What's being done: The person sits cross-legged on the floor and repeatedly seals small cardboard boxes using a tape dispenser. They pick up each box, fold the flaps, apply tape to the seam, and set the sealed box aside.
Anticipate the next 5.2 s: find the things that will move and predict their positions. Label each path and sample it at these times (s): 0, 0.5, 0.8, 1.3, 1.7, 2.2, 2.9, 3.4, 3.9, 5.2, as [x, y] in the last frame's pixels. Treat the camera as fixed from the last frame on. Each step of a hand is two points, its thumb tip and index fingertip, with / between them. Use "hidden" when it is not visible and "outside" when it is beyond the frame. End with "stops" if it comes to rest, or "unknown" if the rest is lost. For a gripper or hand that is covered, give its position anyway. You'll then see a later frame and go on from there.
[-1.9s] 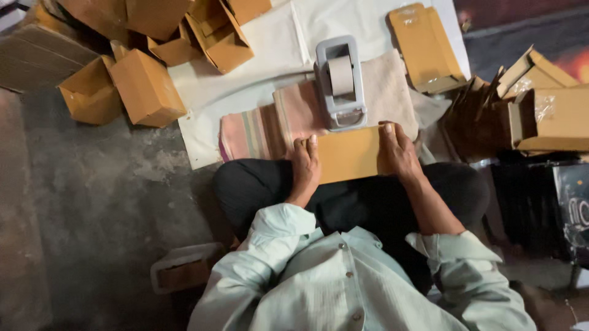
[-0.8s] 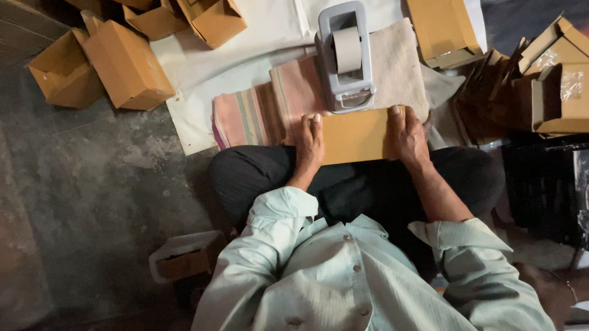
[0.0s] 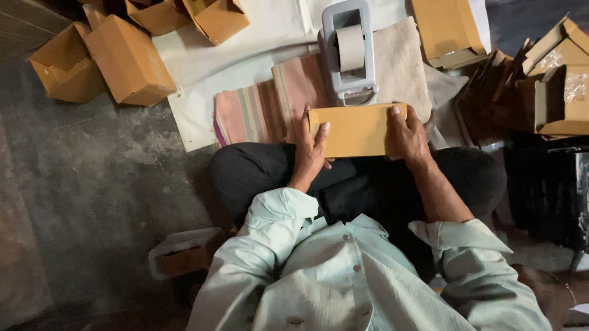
small brown cardboard box: [357, 131] [354, 128] [354, 131] [504, 33] hidden hidden hidden hidden hidden hidden
small brown cardboard box: [448, 26] [448, 26] [448, 26] [448, 26] [448, 26] outside hidden hidden hidden outside
left hand: [327, 120]/[306, 102] [320, 121]/[305, 106] [318, 129]/[308, 113] [309, 124]/[323, 129] [324, 128]/[328, 128] [320, 133]/[324, 132] [350, 128]/[355, 106] [394, 197]/[393, 159] [382, 160]/[352, 134] [337, 142]/[338, 131]
right hand: [397, 106]/[396, 105] [392, 110]/[398, 98] [390, 112]/[396, 99] [570, 69]/[553, 55] [457, 53]/[460, 49] [431, 51]/[469, 33] [435, 118]/[435, 127] [417, 180]/[430, 151] [392, 150]/[403, 120] [388, 138]/[386, 126]

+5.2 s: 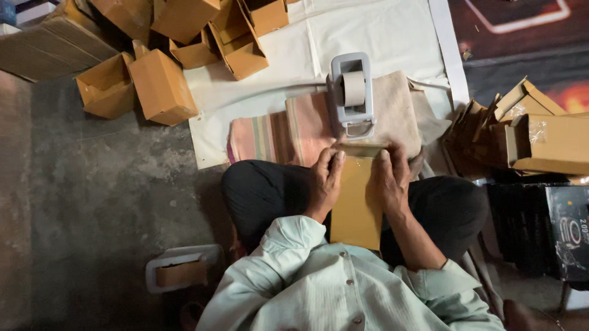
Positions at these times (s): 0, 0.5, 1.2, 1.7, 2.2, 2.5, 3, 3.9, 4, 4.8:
small brown cardboard box: [358, 196] [358, 197] [357, 187] [362, 185] [362, 187] [352, 189] [348, 184] [350, 182] [351, 182] [353, 186]
left hand: [342, 153]/[343, 145] [352, 156]/[350, 151] [349, 147]/[345, 146] [357, 150]/[358, 144] [357, 149]/[357, 146] [349, 145]/[352, 141] [344, 140]/[347, 139] [343, 144]/[346, 141] [343, 145]/[346, 139] [331, 121]/[358, 132]
right hand: [384, 153]/[383, 145] [376, 161]/[383, 148] [376, 144]/[379, 133] [360, 113]/[361, 120] [360, 123]/[362, 127] [364, 143]/[374, 136] [359, 145]/[375, 143] [359, 143]/[358, 148] [358, 145]/[357, 151] [356, 148]/[358, 152]

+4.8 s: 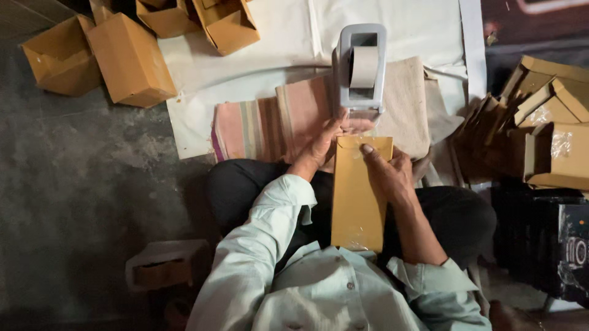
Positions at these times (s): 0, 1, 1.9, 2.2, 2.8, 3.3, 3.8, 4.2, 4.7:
small brown cardboard box: [361, 193] [360, 198] [361, 213] [367, 233] [355, 182] [362, 179] [364, 183] [353, 183] [336, 196]
left hand: [340, 112]/[368, 123] [365, 125]/[369, 130] [348, 153]/[344, 135] [385, 215]/[369, 189] [299, 156]/[301, 161] [309, 158]/[306, 158] [310, 157]/[307, 157] [374, 218]/[372, 161] [395, 209]/[420, 165]
right hand: [367, 147]/[368, 149] [366, 154]/[366, 158] [364, 195]/[373, 181] [358, 216]/[368, 196] [400, 181]/[415, 170] [394, 176]/[421, 168] [410, 176]/[422, 168] [406, 172]/[413, 165] [401, 179]/[403, 164]

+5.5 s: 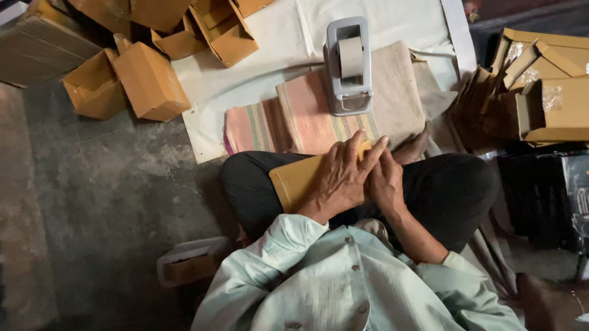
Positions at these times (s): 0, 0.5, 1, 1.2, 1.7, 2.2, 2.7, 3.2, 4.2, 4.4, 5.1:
small brown cardboard box: [322, 177] [317, 175] [321, 174] [324, 174] [336, 154] [342, 156] [341, 154] [343, 149] [338, 146] [337, 147] [340, 141]
left hand: [378, 181]/[384, 139] [363, 200]/[375, 141] [340, 195]/[325, 147] [338, 193]/[310, 152] [300, 146]/[285, 130] [304, 143]/[298, 136] [305, 142]/[298, 135] [307, 131]/[304, 129] [293, 132]/[298, 132] [294, 131]/[299, 129] [312, 148]/[305, 143]
right hand: [372, 156]/[371, 147] [355, 161]/[361, 135] [340, 153]/[359, 147] [346, 149]/[354, 147] [371, 135]/[381, 130] [380, 132]/[388, 136] [378, 129]/[379, 122] [378, 122]/[375, 122] [383, 122]/[364, 120] [372, 124]/[364, 122] [384, 116]/[373, 120]

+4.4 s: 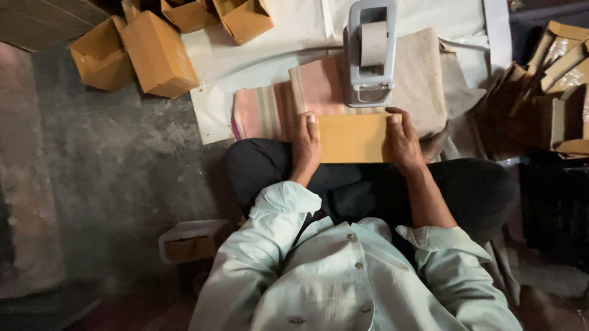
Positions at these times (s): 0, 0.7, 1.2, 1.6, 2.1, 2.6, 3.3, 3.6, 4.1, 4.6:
small brown cardboard box: [354, 138] [358, 132] [357, 137] [358, 138] [369, 137] [364, 140] [368, 139] [372, 137] [362, 139] [363, 136]
left hand: [310, 118]/[315, 116] [327, 137]/[320, 132] [323, 112]/[320, 107] [333, 116]/[323, 111] [369, 147]/[353, 107] [399, 161]/[388, 114] [367, 164]/[359, 108] [365, 145]/[341, 106] [325, 113]/[325, 118] [323, 112]/[323, 117]
right hand: [395, 116]/[386, 113] [409, 109]/[396, 112] [403, 113]/[395, 113] [401, 115]/[396, 115] [387, 121]/[408, 113] [392, 122]/[399, 115] [402, 116]/[403, 114] [390, 121]/[404, 115] [399, 119]/[400, 117] [387, 125]/[407, 103]

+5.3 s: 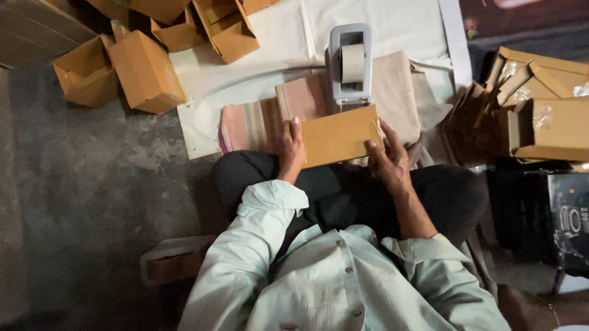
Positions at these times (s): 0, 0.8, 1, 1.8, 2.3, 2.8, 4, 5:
small brown cardboard box: [555, 129] [555, 129] [555, 129] [445, 138] [332, 182] [332, 174] [345, 189] [338, 179]
left hand: [296, 122]/[300, 129] [308, 125]/[319, 132] [319, 130]/[321, 137] [389, 202]/[365, 142] [330, 155]/[327, 143] [329, 139]/[323, 139] [343, 147]/[340, 141] [345, 141]/[345, 130]
right hand: [369, 143]/[378, 120] [399, 144]/[396, 136] [402, 147]/[402, 137] [419, 159]/[431, 165] [359, 163]/[365, 144] [346, 162]/[357, 132] [365, 154]/[363, 147] [375, 96]/[374, 102]

